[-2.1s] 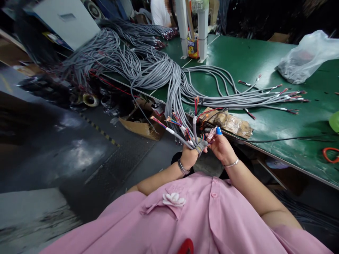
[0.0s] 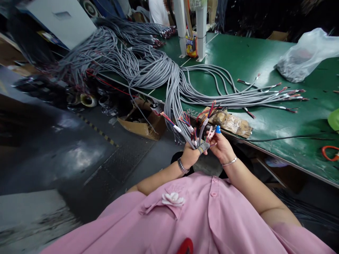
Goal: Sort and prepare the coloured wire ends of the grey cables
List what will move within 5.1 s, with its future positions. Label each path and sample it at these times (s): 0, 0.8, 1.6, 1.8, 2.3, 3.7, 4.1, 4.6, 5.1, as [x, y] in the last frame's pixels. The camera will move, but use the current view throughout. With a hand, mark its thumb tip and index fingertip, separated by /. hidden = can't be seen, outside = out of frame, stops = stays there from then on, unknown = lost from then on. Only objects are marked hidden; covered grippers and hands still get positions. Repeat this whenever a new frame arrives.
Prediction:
left hand: [209, 145]/[206, 150] [207, 147]/[203, 152] [207, 150]/[205, 153] [206, 148]/[205, 151] [205, 150]/[203, 153] [202, 148]/[201, 152] [201, 146]/[200, 151] [206, 146]/[204, 149] [208, 144]/[206, 150]
right hand: [217, 126]/[211, 130] [214, 140]/[208, 143] [208, 148]/[206, 144] [209, 147]/[209, 145] [207, 144]/[207, 146] [203, 145]/[203, 145] [206, 143]/[207, 146] [220, 128]/[211, 133] [218, 126]/[210, 131]

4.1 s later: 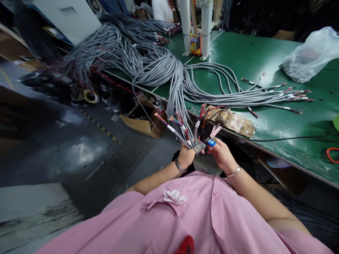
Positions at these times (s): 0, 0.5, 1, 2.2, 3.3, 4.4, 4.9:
left hand: [204, 144]/[203, 149] [209, 144]/[207, 148] [211, 143]/[209, 148] [206, 144]/[205, 150] [209, 142]/[207, 148] stops
right hand: [209, 142]/[210, 144] [223, 126]/[214, 132] [221, 125]/[213, 130] [210, 144]/[210, 144] [223, 123]/[215, 129] [220, 126]/[214, 129] [220, 126]/[214, 129]

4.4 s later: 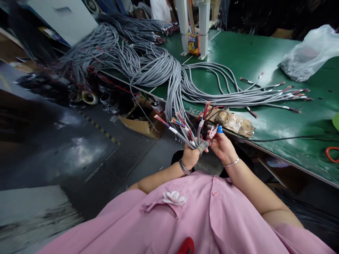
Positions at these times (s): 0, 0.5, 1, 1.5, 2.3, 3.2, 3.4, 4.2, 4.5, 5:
left hand: [207, 142]/[207, 147] [208, 143]/[207, 149] [206, 147]/[205, 152] [207, 150]/[205, 153] [204, 147]/[204, 152] [202, 144]/[202, 148] [202, 144]/[202, 147] [210, 142]/[207, 147] [210, 143]/[207, 148] [204, 141]/[204, 146]
right hand: [218, 126]/[212, 130] [219, 126]/[212, 129] [212, 141]/[207, 143] [207, 149]/[205, 145] [206, 145]/[207, 147] [208, 144]/[209, 145] [217, 139]/[216, 142] [220, 125]/[213, 132] [222, 125]/[213, 132] [219, 126]/[212, 130]

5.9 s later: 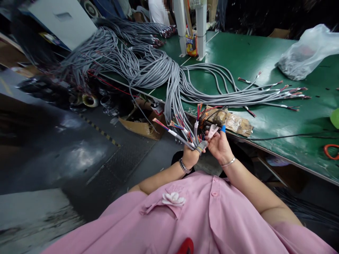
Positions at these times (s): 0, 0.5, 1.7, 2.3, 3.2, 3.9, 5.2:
bunch of grey cables with coloured wire ends: [191, 141] [184, 142] [172, 145] [155, 143] [188, 141] [190, 146] [188, 142]
left hand: [206, 142]/[205, 148] [200, 147]/[200, 142] [181, 144]/[186, 142] [164, 140]/[169, 142] [203, 148]/[200, 154] [204, 154]/[202, 155] [202, 147]/[201, 149]
right hand: [223, 126]/[212, 130] [219, 138]/[215, 140] [194, 152]/[188, 150] [198, 150]/[194, 143] [199, 156]/[198, 156] [204, 150]/[204, 149] [205, 146]/[207, 147]

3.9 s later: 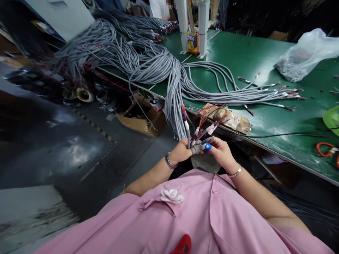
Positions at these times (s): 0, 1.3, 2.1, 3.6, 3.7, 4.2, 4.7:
bunch of grey cables with coloured wire ends: [191, 141] [188, 138] [188, 138] [186, 138] [186, 138] [192, 136] [196, 135]
left hand: [204, 150]/[203, 151] [203, 143]/[201, 145] [202, 143]/[200, 145] [200, 142]/[198, 144] [200, 142]/[198, 144] [207, 143]/[204, 142] [209, 141]/[206, 142]
right hand: [205, 145]/[204, 145] [206, 142]/[207, 143] [204, 141]/[205, 140] [204, 141]/[203, 141] [207, 140]/[206, 140] [218, 122]/[209, 128] [218, 120]/[211, 127]

